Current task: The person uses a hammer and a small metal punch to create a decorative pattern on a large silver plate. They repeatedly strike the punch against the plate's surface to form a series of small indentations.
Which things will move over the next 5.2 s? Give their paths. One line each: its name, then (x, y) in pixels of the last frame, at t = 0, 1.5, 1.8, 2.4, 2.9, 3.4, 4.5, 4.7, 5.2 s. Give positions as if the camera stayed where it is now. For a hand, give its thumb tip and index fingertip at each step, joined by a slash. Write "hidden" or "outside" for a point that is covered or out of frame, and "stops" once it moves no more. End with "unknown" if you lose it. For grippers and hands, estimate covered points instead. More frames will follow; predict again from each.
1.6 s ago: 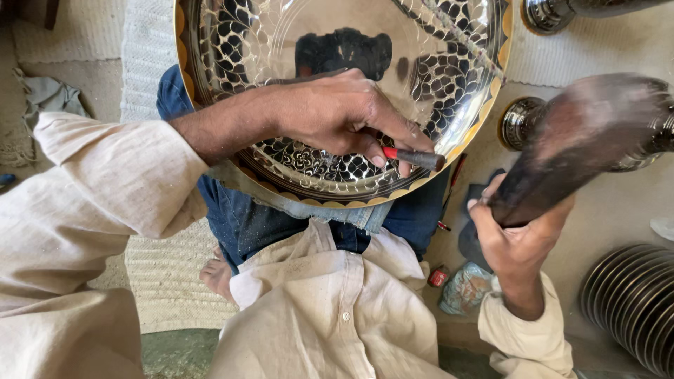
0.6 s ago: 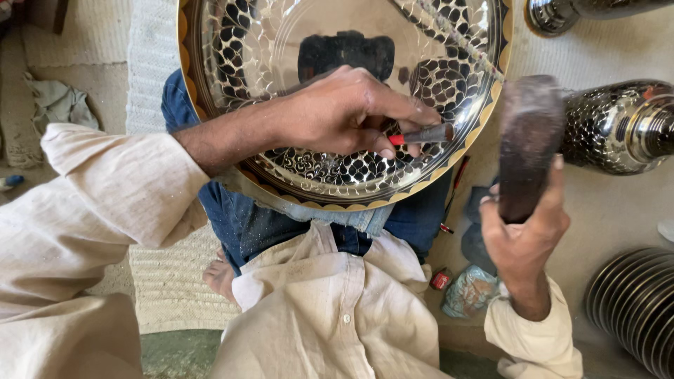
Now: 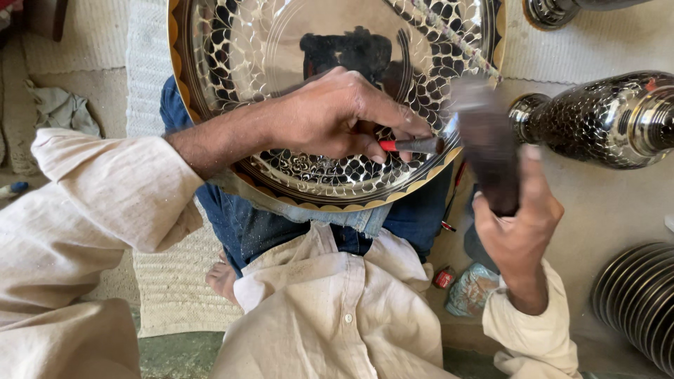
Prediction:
dark wooden mallet stick: (490, 153) (465, 95) (529, 16) (463, 55) (465, 106) (474, 36) (588, 15) (456, 104) (470, 78)
metal punch with red band: (405, 145) (359, 101) (357, 101) (359, 107) (362, 110) (363, 111) (359, 110) stops
left hand: (381, 161)/(434, 130) (365, 121)/(357, 77) (363, 124)/(357, 77) (365, 133)/(359, 86) (368, 131)/(364, 80) (364, 134)/(365, 90) (364, 133)/(361, 87) (367, 127)/(357, 82) (365, 130)/(358, 89)
right hand: (477, 193)/(523, 148) (500, 129)/(479, 68) (512, 98)/outside (507, 123)/(490, 21) (523, 137)/(469, 78) (512, 112)/outside (539, 79)/outside (514, 141)/(464, 76) (516, 92)/(503, 40)

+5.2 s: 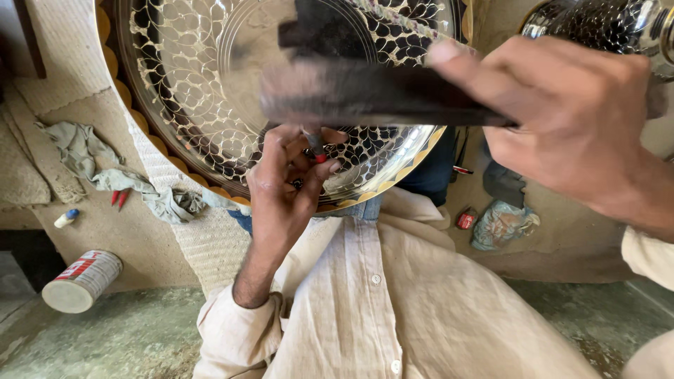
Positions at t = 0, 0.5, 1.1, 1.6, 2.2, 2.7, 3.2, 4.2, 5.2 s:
dark wooden mallet stick: (421, 97) (410, 102) (415, 96) (419, 70) (415, 98) (419, 64) (440, 101) (452, 78) (438, 79)
metal punch with red band: (316, 146) (317, 145) (321, 143) (322, 143) (322, 144) (318, 141) (327, 146) stops
left hand: (330, 160)/(309, 131) (331, 159)/(310, 122) (332, 158)/(316, 121) (330, 158)/(320, 121) (329, 160)/(321, 124) (331, 160)/(315, 127) (338, 163)/(325, 118) (340, 164)/(332, 121) (336, 168)/(333, 124)
right hand: (480, 92)/(446, 62) (476, 122)/(420, 73) (476, 115)/(432, 66) (471, 118)/(436, 39) (485, 114)/(428, 68) (501, 109)/(423, 83) (478, 105)/(445, 71) (484, 139)/(472, 43) (485, 137)/(461, 49)

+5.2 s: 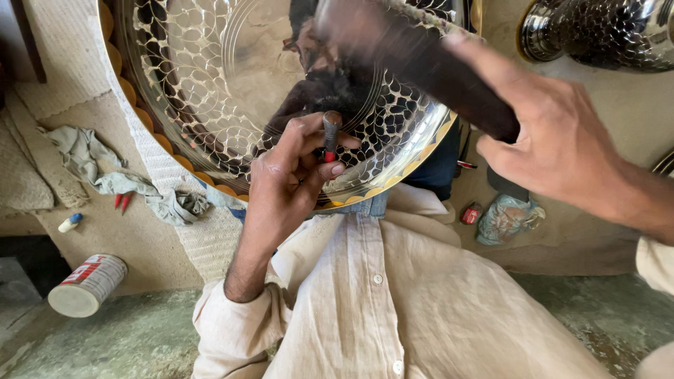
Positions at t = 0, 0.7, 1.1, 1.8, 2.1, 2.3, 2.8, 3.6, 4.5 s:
dark wooden mallet stick: (437, 72) (439, 67) (440, 79) (450, 121) (451, 85) (451, 79) (448, 116) (519, 113) (552, 216)
metal punch with red band: (331, 140) (329, 138) (334, 140) (337, 143) (336, 140) (337, 140) (337, 147) (316, 134) (387, 200)
left hand: (336, 165)/(332, 120) (337, 161)/(327, 117) (338, 168)/(330, 121) (340, 167)/(336, 121) (339, 163)/(339, 114) (339, 164)/(337, 116) (341, 166)/(340, 131) (324, 153)/(320, 111) (371, 210)/(408, 188)
right hand: (487, 131)/(460, 40) (492, 119)/(461, 36) (494, 109)/(483, 50) (493, 140)/(443, 93) (482, 144)/(473, 56) (481, 140)/(470, 51) (502, 145)/(448, 93) (470, 156)/(527, 96) (463, 227)/(527, 214)

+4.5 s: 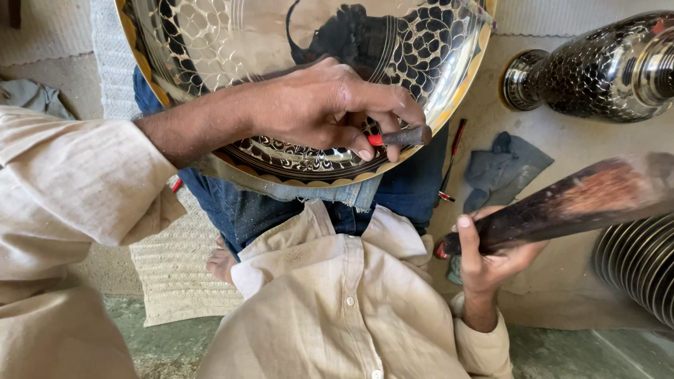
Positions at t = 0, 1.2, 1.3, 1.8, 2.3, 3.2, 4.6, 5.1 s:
dark wooden mallet stick: (563, 205) (562, 142) (490, 155) (585, 141) (498, 158) (478, 148) (533, 127) (562, 116)
metal punch with red band: (396, 138) (399, 139) (397, 140) (398, 141) (395, 142) (396, 133) (407, 124) (408, 120)
left hand: (374, 155)/(425, 120) (375, 155)/(436, 129) (369, 154)/(432, 129) (371, 152)/(428, 130) (371, 150)/(433, 132) (375, 140)/(435, 121) (383, 143)/(441, 102) (380, 140)/(440, 95)
right hand: (463, 220)/(534, 204) (479, 190)/(535, 150) (484, 191)/(527, 155) (485, 189)/(534, 151) (498, 187)/(533, 146) (480, 181)/(531, 148) (486, 176)/(562, 130) (494, 173)/(545, 122)

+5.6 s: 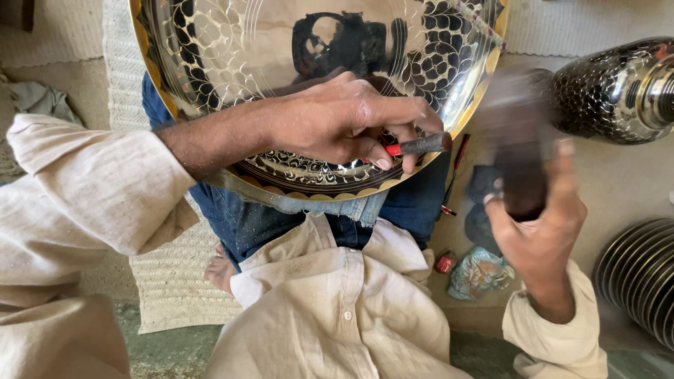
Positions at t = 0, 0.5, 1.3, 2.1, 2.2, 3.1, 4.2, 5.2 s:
dark wooden mallet stick: (521, 153) (564, 148) (526, 162) (573, 255) (577, 288) (491, 197) (564, 212) (533, 210)
metal punch with red band: (414, 146) (414, 149) (410, 157) (421, 162) (420, 164) (417, 172) (420, 178) (423, 136)
left hand: (390, 159)/(447, 127) (391, 166)/(449, 135) (387, 169)/(444, 144) (392, 172)/(460, 149) (389, 173)/(456, 151) (388, 183)/(454, 168) (389, 181)/(455, 173) (399, 151)/(456, 125)
right hand: (488, 194)/(549, 144) (487, 197)/(527, 152) (484, 204)/(529, 165) (491, 231)/(584, 247) (511, 250)/(610, 278) (484, 224)/(537, 204) (501, 225)/(540, 204) (462, 217)/(529, 203)

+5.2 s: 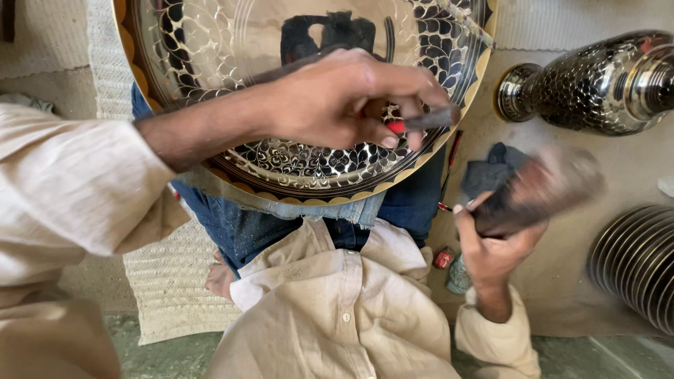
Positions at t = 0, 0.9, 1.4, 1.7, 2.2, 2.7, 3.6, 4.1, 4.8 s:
dark wooden mallet stick: (532, 197) (565, 286) (456, 189) (563, 232) (544, 163) (472, 172) (540, 162) (491, 176) (544, 179)
metal punch with red band: (418, 122) (386, 169) (388, 162) (390, 159) (392, 156) (391, 161) (392, 161) (391, 168) (387, 153)
left hand: (394, 140)/(451, 109) (354, 179)/(414, 157) (366, 176)/(421, 159) (362, 179)/(414, 151) (361, 175)/(412, 150) (368, 174)/(420, 153) (357, 166)/(416, 150) (361, 174)/(414, 150) (362, 171)/(406, 138)
right hand: (461, 208)/(528, 190) (490, 243)/(547, 246) (456, 220)/(495, 194) (475, 216)/(586, 219) (466, 204)/(517, 165) (468, 203)/(516, 167) (466, 202)/(504, 174) (466, 205)/(509, 168) (463, 192)/(559, 171)

